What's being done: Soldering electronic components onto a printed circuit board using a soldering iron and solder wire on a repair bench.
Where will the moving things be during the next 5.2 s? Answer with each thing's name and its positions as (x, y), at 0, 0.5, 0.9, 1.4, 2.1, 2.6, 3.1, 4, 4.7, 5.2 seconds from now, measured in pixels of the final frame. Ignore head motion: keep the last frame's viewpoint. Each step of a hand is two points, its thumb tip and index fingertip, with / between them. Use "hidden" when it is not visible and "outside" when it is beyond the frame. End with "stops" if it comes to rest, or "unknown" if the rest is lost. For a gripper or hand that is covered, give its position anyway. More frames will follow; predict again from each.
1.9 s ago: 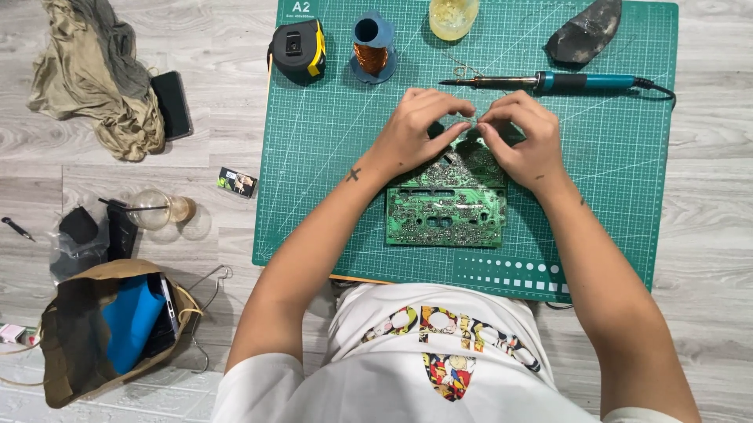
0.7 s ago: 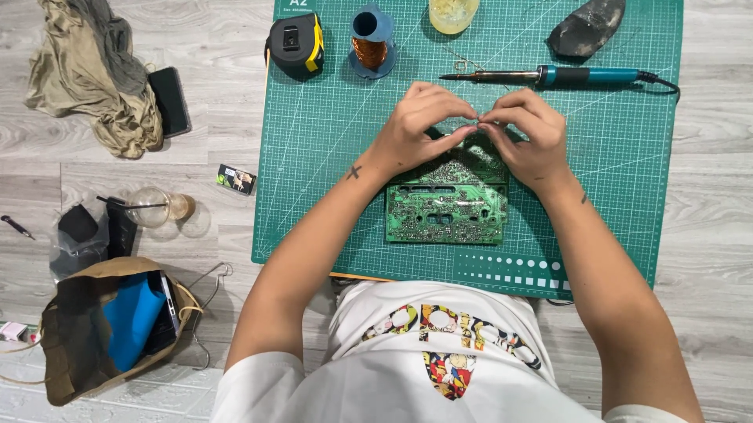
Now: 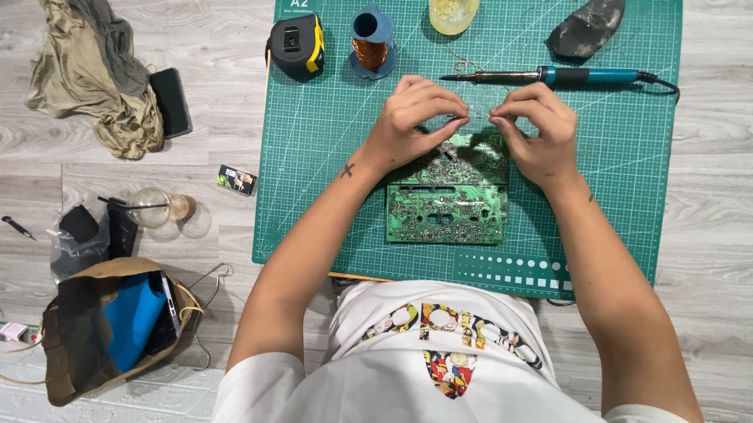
teal and black soldering iron: (545, 76) (545, 76) (545, 76) (545, 76) (545, 76) (545, 76) (545, 76) (546, 77) (558, 67) (629, 56)
left hand: (468, 126)/(466, 116) (471, 129)/(468, 110) (466, 122)/(466, 115) (458, 110)/(460, 102) (466, 116)/(466, 112) (468, 124)/(468, 118) (470, 125)/(469, 118) (463, 120)/(464, 116) (453, 106)/(456, 103) (448, 107)/(447, 110)
right hand: (489, 114)/(494, 112) (489, 114)/(494, 112) (489, 114)/(493, 114) (495, 107)/(496, 111) (485, 116)/(489, 111) (477, 119)/(484, 117) (476, 120)/(483, 119) (543, 81)/(539, 81) (559, 75)/(563, 59) (657, 50)/(660, 54)

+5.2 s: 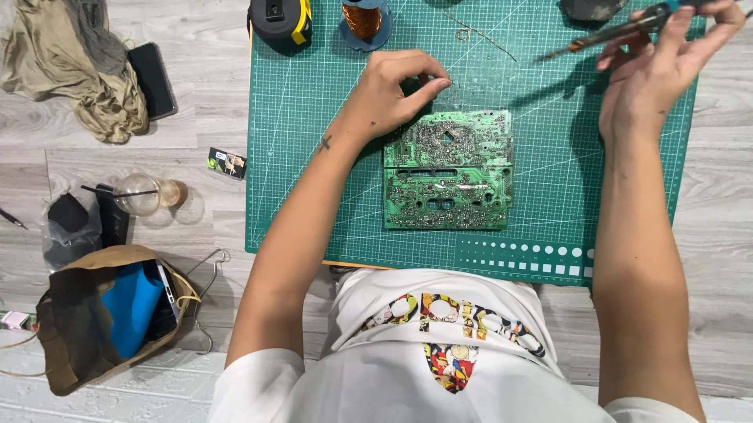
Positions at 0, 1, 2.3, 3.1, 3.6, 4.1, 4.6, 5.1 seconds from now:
teal and black soldering iron: (653, 19) (602, 55) (607, 51) (597, 56) stops
left hand: (448, 82)/(447, 85) (448, 112)/(446, 112) (451, 111)/(451, 111) (450, 114)/(450, 111) (448, 115)/(449, 113) (449, 114)/(454, 103) (451, 114)/(450, 115) (447, 115)/(449, 116)
right hand: (686, 11)/(688, 15) (591, 31)/(606, 41) (604, 25)/(606, 40) (587, 32)/(596, 42) (580, 35)/(585, 52) (579, 35)/(585, 51) (582, 33)/(591, 46) (589, 29)/(592, 44)

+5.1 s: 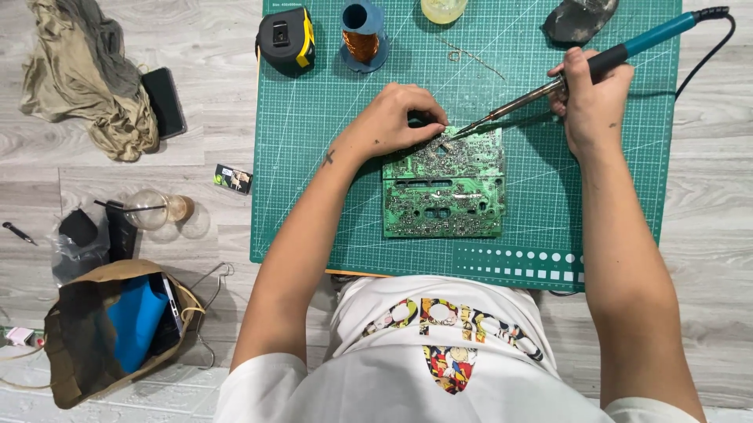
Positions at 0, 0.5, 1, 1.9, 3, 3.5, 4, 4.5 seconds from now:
right hand: (571, 48)/(576, 61) (568, 49)/(581, 58) (560, 48)/(561, 75) (568, 48)/(573, 65) (560, 52)/(563, 72) (573, 47)/(576, 66) stops

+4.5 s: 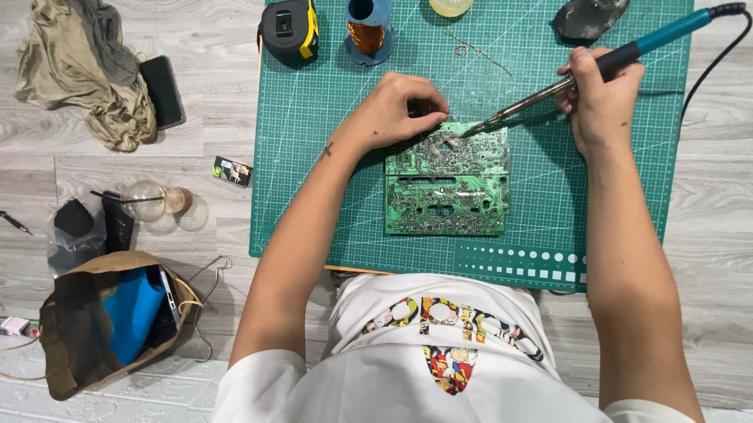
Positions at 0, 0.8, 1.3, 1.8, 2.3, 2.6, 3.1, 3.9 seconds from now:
teal and black soldering iron: (587, 72) (585, 72) (593, 83) (566, 114) (561, 137) (571, 155) (595, 171) (587, 161)
green printed circuit board: (447, 177) (447, 177) (447, 177) (449, 176) (443, 164) (456, 154) (463, 149) (463, 149)
left hand: (447, 117)/(446, 118) (447, 109)/(446, 110) (447, 105)/(448, 109) (428, 253)/(430, 254) (399, 212)/(400, 209) (418, 166)/(420, 167) (428, 140)/(427, 143) (419, 140)/(421, 142)
right hand: (577, 49)/(583, 62) (570, 50)/(569, 69) (587, 56)/(587, 71) (548, 87)/(551, 119) (539, 120)/(543, 146) (554, 138)/(553, 161) (582, 163)/(576, 165) (578, 148)/(564, 154)

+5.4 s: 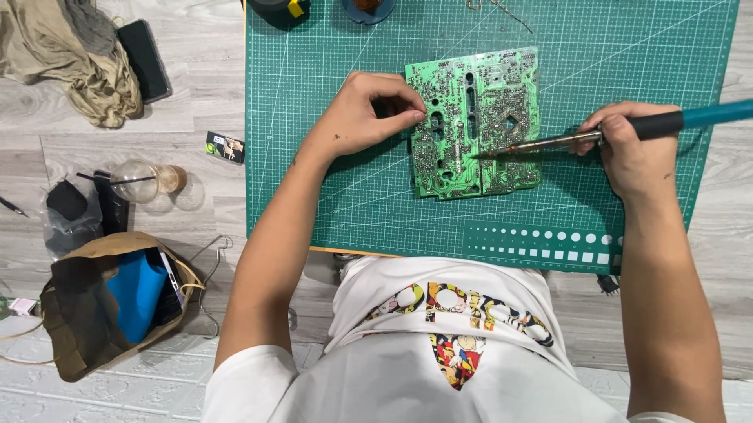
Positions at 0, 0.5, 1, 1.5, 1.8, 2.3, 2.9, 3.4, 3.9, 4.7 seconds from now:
left hand: (422, 113)/(425, 116) (422, 116)/(424, 119) (424, 118)/(426, 119) (423, 118)/(425, 118) (423, 119)/(425, 119) (423, 119)/(425, 121) (418, 116)/(423, 114) (409, 105)/(415, 95) (411, 100)/(416, 102) (412, 104)/(414, 105)
right hand: (605, 115)/(585, 126) (601, 120)/(582, 130) (597, 120)/(580, 132) (595, 124)/(578, 132) (592, 125)/(577, 133) (590, 132)/(576, 137) (599, 126)/(577, 134) (613, 104)/(596, 115) (614, 119)/(596, 128) (608, 119)/(591, 120)

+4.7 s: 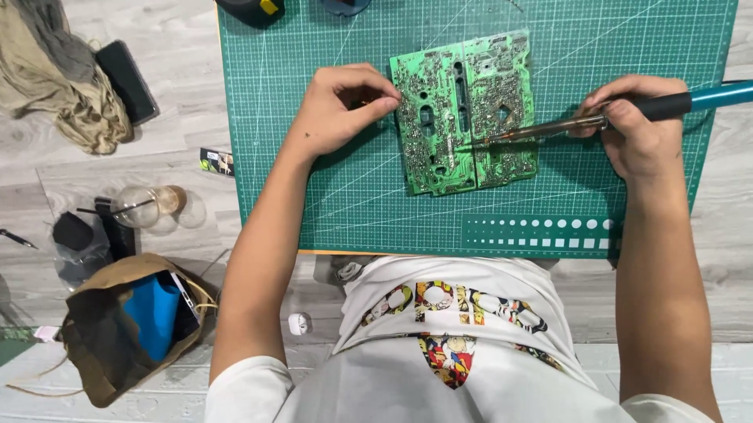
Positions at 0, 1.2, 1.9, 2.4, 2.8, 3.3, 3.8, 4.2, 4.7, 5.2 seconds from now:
teal and black soldering iron: (619, 116) (597, 131) (600, 131) (595, 133) (595, 132) (594, 134) (592, 134) (597, 128) (599, 127) (608, 117)
left hand: (397, 100)/(399, 101) (403, 105)/(405, 110) (406, 110)/(408, 112) (406, 111)/(408, 114) (407, 112)/(409, 115) stops
right hand: (604, 102)/(587, 103) (579, 124)/(567, 125) (584, 121)/(569, 123) (579, 125)/(567, 126) (581, 124)/(566, 125) (577, 126)/(565, 129) (577, 129)/(562, 127) (582, 115)/(567, 119) (581, 114)/(569, 121) (592, 98)/(576, 112)

